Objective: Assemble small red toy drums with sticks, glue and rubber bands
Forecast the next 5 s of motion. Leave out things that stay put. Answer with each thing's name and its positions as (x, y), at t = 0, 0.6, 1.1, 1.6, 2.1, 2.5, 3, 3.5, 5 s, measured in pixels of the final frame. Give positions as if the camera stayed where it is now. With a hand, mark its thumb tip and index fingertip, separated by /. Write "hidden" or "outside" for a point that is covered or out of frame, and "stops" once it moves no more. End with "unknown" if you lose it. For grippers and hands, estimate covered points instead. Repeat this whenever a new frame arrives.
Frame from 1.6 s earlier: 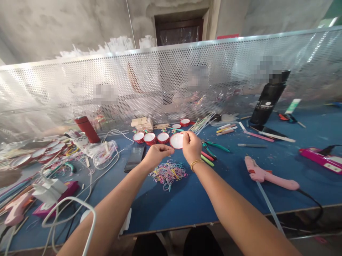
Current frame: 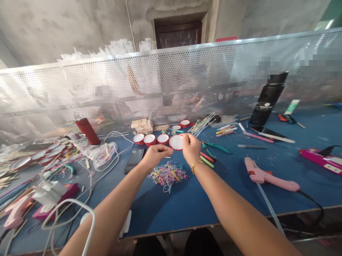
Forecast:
red and white toy drum shell: (177, 142) (173, 144) (171, 147) (170, 150) (171, 148) (170, 148) (170, 147) (167, 147) (168, 155)
left hand: (175, 152)/(173, 153) (171, 148)/(171, 150) (166, 146)/(168, 143) (164, 146)/(167, 144) (163, 145)/(166, 143) (163, 147)/(165, 146) (166, 142)/(166, 147) (165, 142)/(164, 146) (163, 169)/(167, 171)
right hand: (185, 135)/(180, 136) (180, 135)/(175, 138) (177, 138)/(173, 140) (174, 140)/(171, 143) (175, 139)/(171, 142) (176, 138)/(172, 141) (176, 137)/(171, 139) (173, 141)/(171, 143) (175, 154)/(171, 152)

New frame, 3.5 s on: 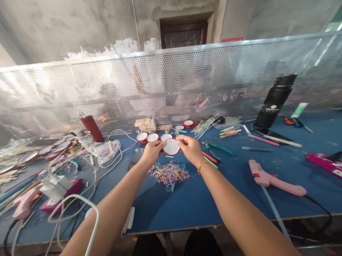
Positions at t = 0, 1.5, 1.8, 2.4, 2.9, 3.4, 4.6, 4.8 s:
red and white toy drum shell: (171, 146) (171, 154) (171, 154) (169, 153) hidden hidden (168, 154) (168, 154)
left hand: (169, 141)/(168, 146) (166, 167)/(170, 170) (166, 162)/(166, 164) (166, 155)/(165, 154) (173, 150)/(164, 155) (182, 154)/(176, 163) (192, 180)/(183, 177) (192, 181)/(183, 177)
right hand: (177, 141)/(175, 142) (178, 153)/(174, 152) (177, 151)/(174, 149) (176, 149)/(173, 147) (173, 145)/(181, 152) (172, 138)/(165, 147) unknown

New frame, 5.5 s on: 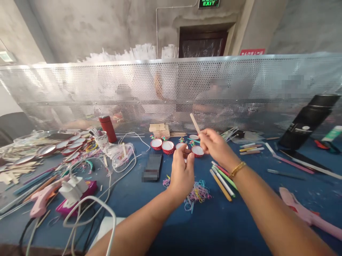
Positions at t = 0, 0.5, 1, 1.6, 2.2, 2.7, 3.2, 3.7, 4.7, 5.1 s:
flat wooden stick: (197, 127) (190, 161) (197, 162) (205, 163) (203, 174) (189, 163) (191, 165) (194, 166) (191, 157) (180, 149)
yellow marker pen: (221, 185) (221, 185) (221, 185) (221, 185) (221, 185) (221, 185) (221, 185) (221, 185) (214, 172) (216, 166)
left hand: (190, 154)/(188, 146) (193, 152)/(195, 162) (205, 164)/(204, 176) (208, 165)/(209, 169) (213, 166)/(213, 170) (195, 154)/(193, 157) (196, 159)/(195, 158) (198, 162)/(200, 161) (193, 157)/(196, 161) (184, 149)/(186, 150)
right hand: (199, 134)/(200, 139) (194, 169)/(196, 174) (205, 156)/(200, 160) (215, 152)/(209, 161) (207, 152)/(201, 159) (227, 146)/(219, 149) (243, 144)/(233, 147) (227, 166)/(228, 168) (218, 174)/(218, 173) (214, 161)/(213, 163)

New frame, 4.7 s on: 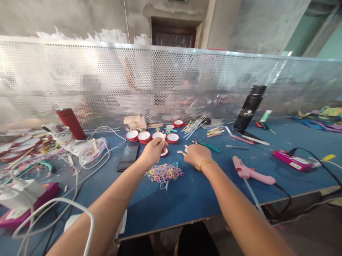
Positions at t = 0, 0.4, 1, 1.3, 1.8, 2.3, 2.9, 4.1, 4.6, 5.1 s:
flat wooden stick: (163, 143) (152, 136) (174, 152) (176, 152) (155, 136) (170, 156) (174, 155) stops
yellow marker pen: (185, 155) (185, 148) (181, 146) (180, 145) (182, 146) (191, 130) (188, 136) (190, 137) (190, 140) (188, 140)
left hand: (165, 142)/(168, 146) (155, 136)/(157, 136) (180, 152)/(180, 155) (181, 154)/(181, 158) (161, 133)/(161, 136) (177, 150)/(174, 154) (180, 148)/(177, 155) (179, 144)/(177, 150) stops
right hand: (188, 157)/(189, 156) (184, 144)/(183, 146) (174, 153)/(174, 153) (180, 151)/(180, 152) (181, 150)/(182, 152) (192, 130)/(184, 127) (172, 140)/(180, 136) (185, 136)/(181, 134) (183, 137)/(183, 142) (182, 138)/(182, 143)

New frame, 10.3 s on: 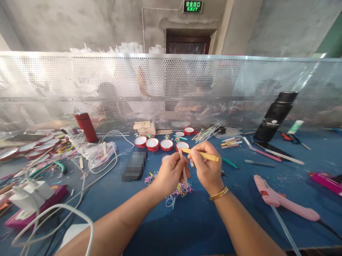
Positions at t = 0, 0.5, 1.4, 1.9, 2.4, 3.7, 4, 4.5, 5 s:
flat wooden stick: (183, 167) (179, 161) (182, 165) stops

